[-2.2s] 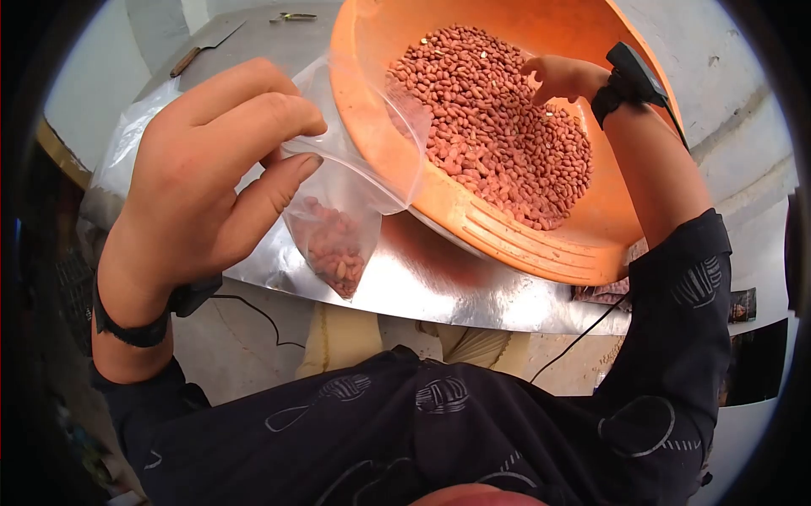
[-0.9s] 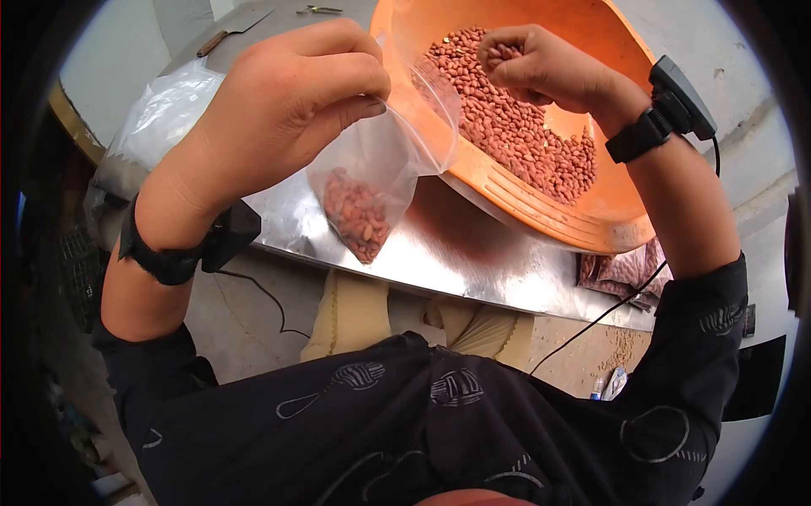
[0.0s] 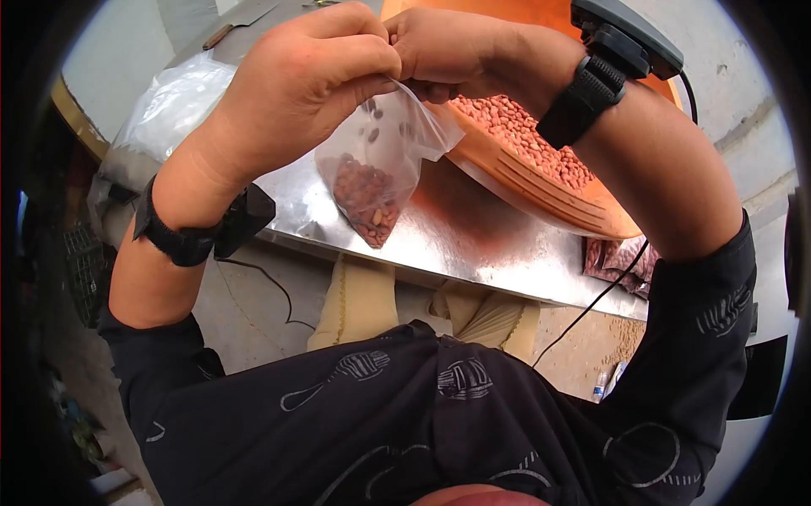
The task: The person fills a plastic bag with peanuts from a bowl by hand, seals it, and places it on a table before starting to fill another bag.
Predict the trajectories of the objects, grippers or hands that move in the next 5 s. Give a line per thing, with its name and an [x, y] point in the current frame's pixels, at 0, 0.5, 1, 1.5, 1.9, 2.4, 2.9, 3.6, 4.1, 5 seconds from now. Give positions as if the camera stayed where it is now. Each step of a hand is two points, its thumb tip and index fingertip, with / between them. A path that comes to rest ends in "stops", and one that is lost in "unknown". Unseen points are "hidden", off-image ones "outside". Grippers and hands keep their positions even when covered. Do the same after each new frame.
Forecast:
clear zip bag with peanuts: [376, 162] [378, 163] [396, 131] [394, 117] [383, 130] [375, 164] [367, 170] [391, 123] [389, 120] [367, 160]
left hand: [385, 83]/[391, 69] [377, 83]/[384, 71] [348, 90]/[371, 65] [343, 85]/[367, 63] [355, 77]/[373, 64] [373, 83]/[385, 71] [378, 87]/[379, 71] [345, 88]/[363, 62] [354, 74]/[364, 65] [361, 78]/[368, 68]
right hand: [358, 85]/[365, 93] [358, 82]/[357, 89] [491, 95]/[489, 82] [460, 131]/[447, 122] [495, 105]/[497, 111] [368, 66]/[379, 70] [350, 75]/[352, 81] [523, 153]/[514, 137] [473, 140]/[475, 139] [344, 79]/[364, 85]

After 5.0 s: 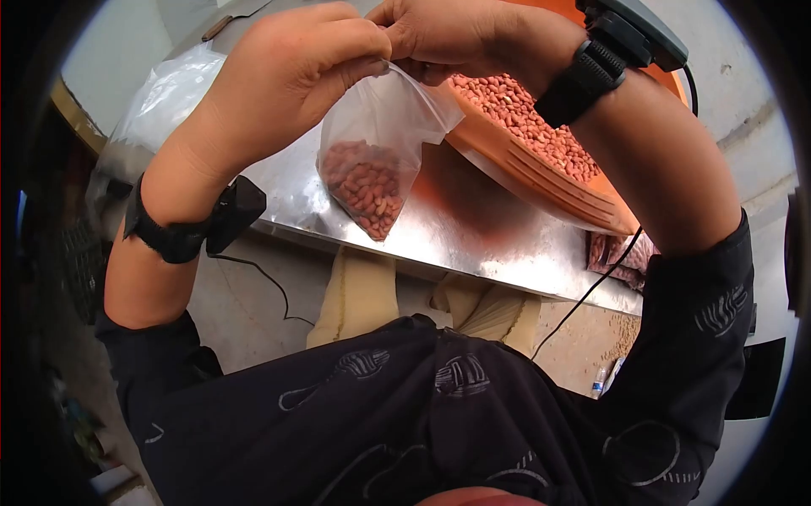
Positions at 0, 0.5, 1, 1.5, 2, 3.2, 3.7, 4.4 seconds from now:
clear zip bag with peanuts: [375, 149] [377, 140] [404, 113] [401, 114] [392, 128] [395, 135] [395, 111] [394, 123]
left hand: [370, 65]/[378, 54] [366, 73]/[370, 60] [378, 75]/[380, 63] [371, 70]/[382, 57] [381, 66]/[389, 53] [371, 78]/[380, 66] [329, 89]/[352, 56] [345, 80]/[366, 66]
right hand: [351, 66]/[370, 73] [459, 44]/[460, 51] [506, 149]/[504, 126] [476, 121]/[478, 120] [418, 36]/[430, 40] [419, 15]/[410, 26] [523, 136]/[509, 100] [464, 118]/[456, 115]

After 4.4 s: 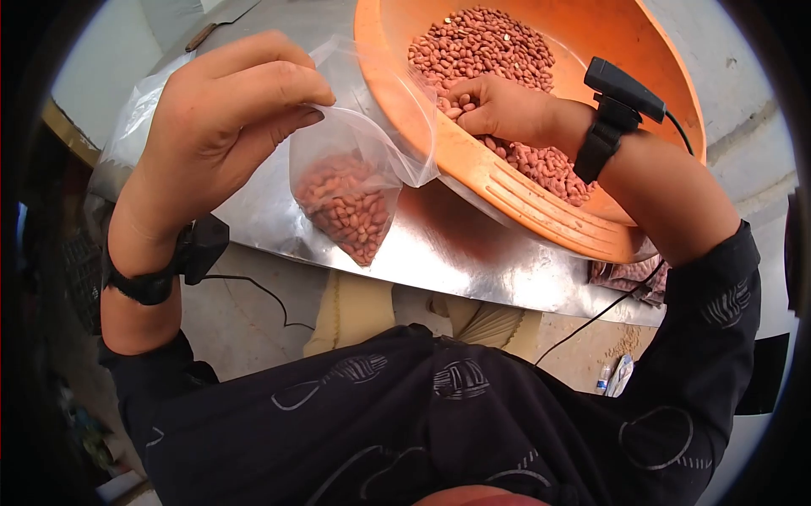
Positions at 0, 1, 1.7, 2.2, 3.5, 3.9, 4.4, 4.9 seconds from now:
clear zip bag with peanuts: [355, 162] [316, 207] [337, 175] [347, 146] [320, 215] [309, 229] [328, 178] [326, 176]
left hand: [295, 114]/[314, 97] [293, 117]/[293, 105] [284, 135]/[293, 119] [301, 115]/[304, 98] [299, 136]/[300, 124] [292, 144]/[283, 132] [281, 152]/[283, 136] unknown
right hand: [452, 129]/[444, 125] [293, 105]/[311, 104] [511, 107]/[505, 83] [459, 119]/[448, 89] [301, 138]/[307, 132] [308, 114]/[309, 107] [559, 171]/[546, 132] [465, 136]/[464, 122]

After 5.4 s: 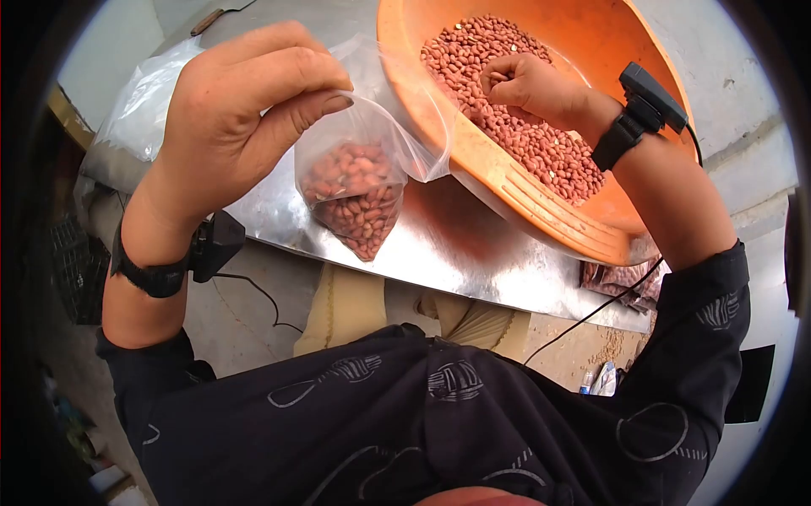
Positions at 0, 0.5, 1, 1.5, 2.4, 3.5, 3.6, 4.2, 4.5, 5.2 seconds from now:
clear zip bag with peanuts: [359, 159] [347, 192] [338, 201] [373, 147] [367, 150] [345, 201] [341, 203] [350, 181] [371, 154] [370, 143]
left hand: [332, 102]/[335, 86] [337, 104]/[341, 90] [321, 110]/[320, 97] [315, 148]/[316, 111] [310, 96]/[331, 79] [343, 115]/[355, 99] [345, 117]/[359, 101] [310, 110]/[314, 101] [324, 105]/[332, 89] [320, 110]/[335, 94]
right hand: [487, 96]/[489, 97] [343, 88]/[351, 89] [373, 45]/[352, 62] [547, 171]/[541, 140] [483, 121]/[486, 119] [370, 107]/[371, 102] [345, 120]/[358, 115] [414, 55]/[388, 46] [532, 125]/[522, 96] [461, 126]/[456, 122]

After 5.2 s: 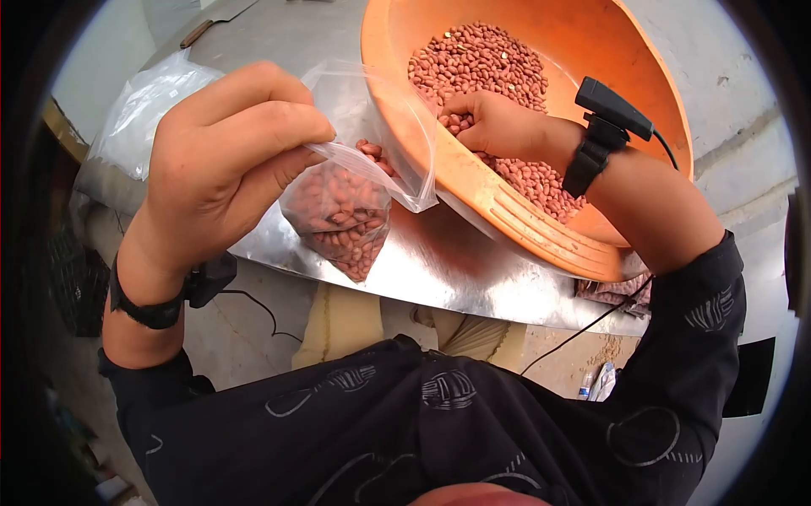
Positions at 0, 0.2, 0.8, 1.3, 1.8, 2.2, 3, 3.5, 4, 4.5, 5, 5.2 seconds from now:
clear zip bag with peanuts: [350, 180] [349, 197] [327, 245] [321, 242] [356, 178] [355, 181] [321, 251] [307, 249] [338, 224] [338, 239] [343, 219] [341, 196]
left hand: [298, 146]/[311, 131] [310, 163]/[326, 147] [321, 150]/[325, 140] [285, 187]/[280, 174] [294, 187]/[301, 167] [293, 175]/[300, 155] [320, 164]/[320, 158] [315, 154]/[308, 139] [333, 139]/[338, 131] [331, 160]/[339, 149] [288, 193]/[297, 185] [285, 202]/[290, 182]
right hand: [450, 140]/[445, 137] [499, 125]/[495, 126] [327, 133]/[331, 130] [449, 54]/[435, 50] [452, 133]/[418, 83] [438, 136]/[426, 118] [365, 109]/[368, 110] [316, 154]/[322, 146] [434, 184]/[440, 139] [434, 93]/[428, 78] [532, 158]/[520, 124] [556, 218]/[553, 197]

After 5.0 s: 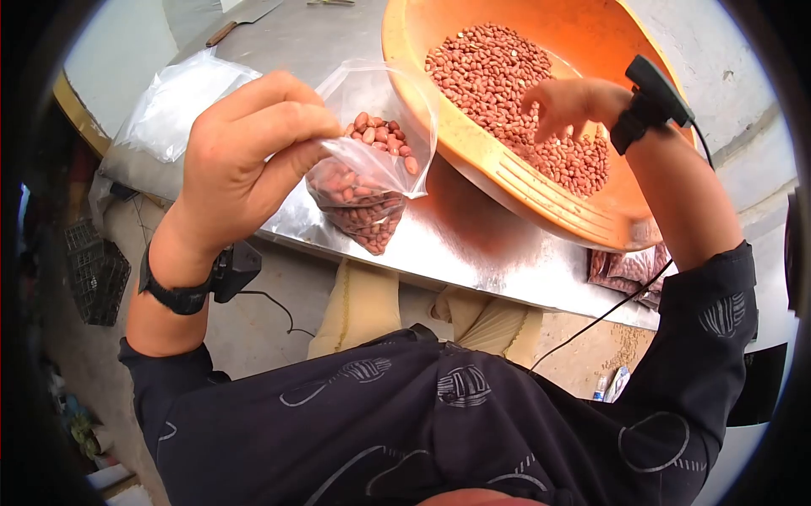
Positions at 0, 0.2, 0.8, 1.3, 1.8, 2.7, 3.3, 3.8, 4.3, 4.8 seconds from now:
clear zip bag with peanuts: [367, 162] [366, 144] [365, 139] [342, 190] [340, 198] [559, 369] [554, 342] [553, 338] [560, 335] [548, 327]
left hand: [321, 141]/[330, 130] [318, 149]/[324, 130] [322, 140]/[337, 118] [343, 122]/[346, 109] [298, 116]/[341, 93] [551, 333]/[557, 333] [533, 323]/[543, 318] [530, 323]/[535, 319] [534, 310]/[540, 310] [528, 299]/[530, 282]
right hand: [539, 142]/[528, 114] [565, 201]/[563, 185] [498, 120]/[497, 123] [361, 105]/[359, 104] [383, 184]/[389, 153] [617, 352]/[625, 350] [583, 347]/[586, 345] [581, 346]/[586, 333] [601, 333]/[603, 329] [594, 324]/[595, 321]

